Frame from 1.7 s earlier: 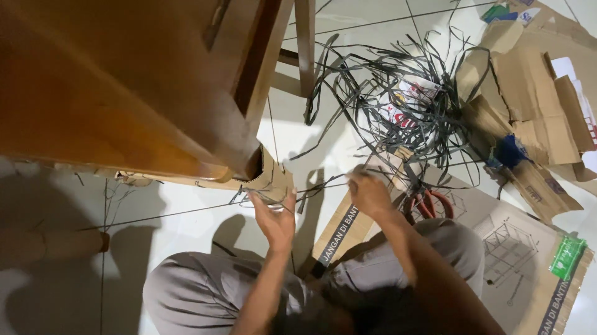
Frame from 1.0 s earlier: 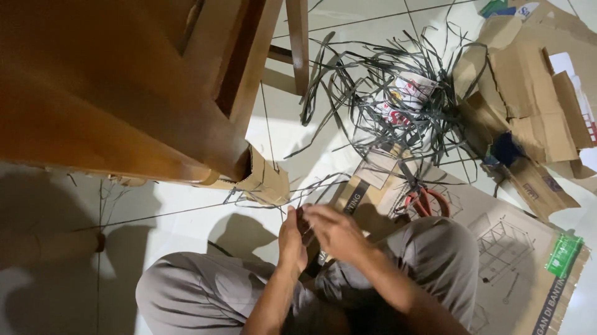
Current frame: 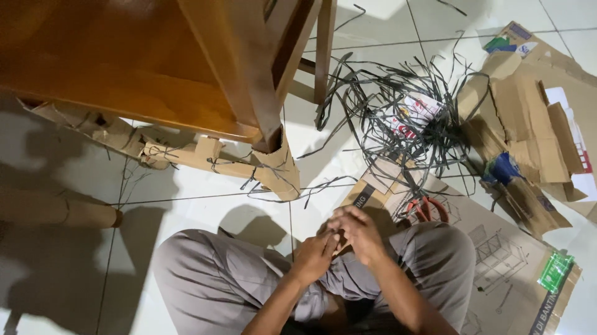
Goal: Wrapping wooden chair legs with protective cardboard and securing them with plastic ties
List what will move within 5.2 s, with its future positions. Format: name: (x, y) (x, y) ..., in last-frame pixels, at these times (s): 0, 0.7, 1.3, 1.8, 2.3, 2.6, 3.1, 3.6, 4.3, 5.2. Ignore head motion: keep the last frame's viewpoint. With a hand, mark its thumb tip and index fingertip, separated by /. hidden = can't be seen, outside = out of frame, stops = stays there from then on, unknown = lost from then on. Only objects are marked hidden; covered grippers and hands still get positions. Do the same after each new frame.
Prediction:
left hand: (337, 233)/(335, 252) (282, 190)/(266, 171) (266, 176)/(262, 159) (263, 171)/(264, 168) (265, 188)/(265, 188) (269, 199)/(268, 199) (288, 193)/(289, 195) (289, 198)/(288, 193) (288, 210)/(289, 211) (282, 193)/(292, 198)
right hand: (337, 213)/(337, 212) (302, 146)/(296, 140) (297, 133)/(292, 131) (297, 140)/(292, 141) (304, 177)/(299, 180) (297, 190)/(293, 196) (295, 198)/(293, 201) (296, 206)/(293, 204) (277, 199)/(284, 199) (282, 209)/(282, 206)

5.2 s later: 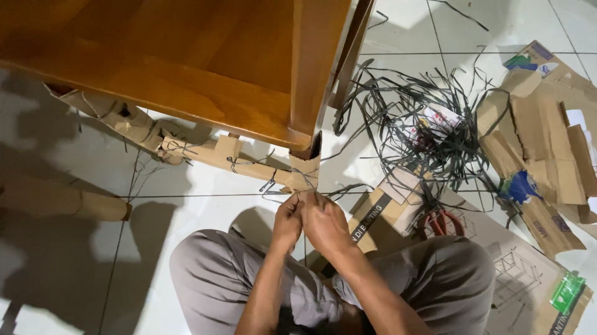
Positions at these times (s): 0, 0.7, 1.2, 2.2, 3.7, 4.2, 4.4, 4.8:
left hand: (305, 198)/(314, 203) (303, 194)/(304, 199) (304, 196)/(310, 201) (307, 203)/(313, 204) (306, 196)/(305, 195) (315, 198)/(311, 198) (311, 200)/(314, 202) (311, 197)/(315, 206)
right hand: (306, 215)/(305, 211) (313, 201)/(318, 208) (324, 203)/(319, 203) (323, 200)/(312, 192) (314, 197)/(310, 198) (314, 195)/(314, 197) (318, 197)/(319, 198) (323, 203)/(321, 204)

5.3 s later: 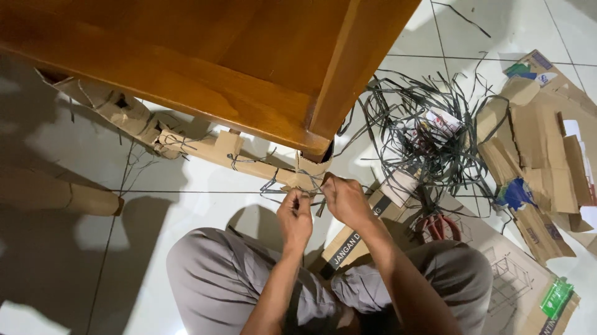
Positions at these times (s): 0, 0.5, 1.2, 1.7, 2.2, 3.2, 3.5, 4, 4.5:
left hand: (304, 196)/(308, 205) (311, 202)/(314, 206) (321, 204)/(322, 211) (319, 200)/(321, 206) (316, 203)/(317, 208) (311, 200)/(316, 203) (312, 200)/(316, 205) (312, 204)/(317, 206) (317, 199)/(319, 203)
right hand: (325, 190)/(328, 195) (324, 188)/(322, 195) (329, 191)/(321, 186) (326, 195)/(322, 191) (322, 198)/(318, 191) (319, 198)/(317, 190) (323, 198)/(321, 190) (323, 200)/(320, 191) (317, 200)/(315, 194)

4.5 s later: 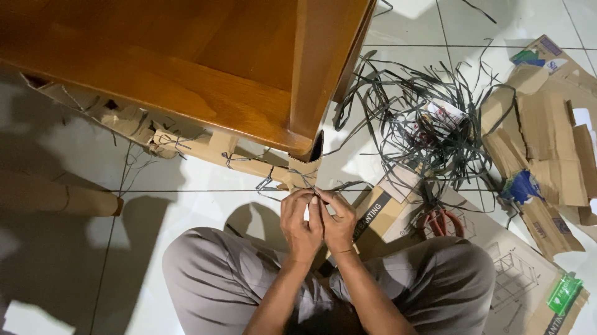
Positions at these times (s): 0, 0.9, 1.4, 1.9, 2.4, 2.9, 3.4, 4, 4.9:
left hand: (314, 196)/(316, 201) (303, 191)/(307, 195) (310, 186)/(304, 197) (307, 187)/(302, 197) (308, 185)/(301, 196) (307, 186)/(301, 197) (302, 196)/(304, 193) stops

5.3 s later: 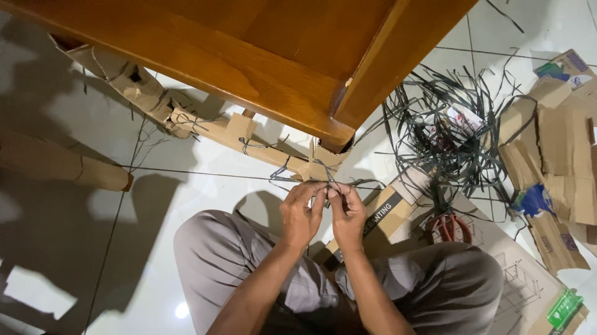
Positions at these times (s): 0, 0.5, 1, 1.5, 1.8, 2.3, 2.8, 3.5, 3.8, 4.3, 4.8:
left hand: (324, 188)/(326, 185) (324, 191)/(328, 189) (328, 190)/(330, 187) (325, 187)/(324, 184) (326, 187)/(324, 186) (325, 188)/(325, 187) (324, 188)/(325, 187) (325, 198)/(328, 189) (327, 204)/(329, 190) (326, 203)/(328, 189) (325, 195)/(326, 187)

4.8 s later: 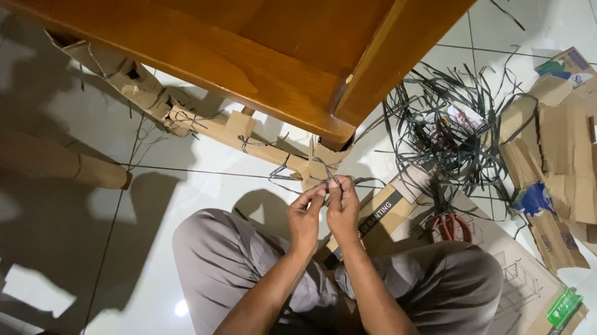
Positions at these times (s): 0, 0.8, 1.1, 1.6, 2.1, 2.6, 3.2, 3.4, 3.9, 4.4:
left hand: (323, 192)/(325, 184) (326, 185)/(327, 186) (323, 186)/(325, 186) (325, 184)/(326, 184) (324, 185)/(326, 184) (330, 185)/(332, 184) stops
right hand: (336, 182)/(329, 185) (333, 184)/(329, 185) (335, 191)/(333, 193) (335, 186)/(333, 184) (334, 193)/(333, 193) (334, 190)/(333, 190) (334, 192)/(332, 192) (333, 193)/(331, 194) (328, 189)/(332, 194) (330, 195)/(324, 196)

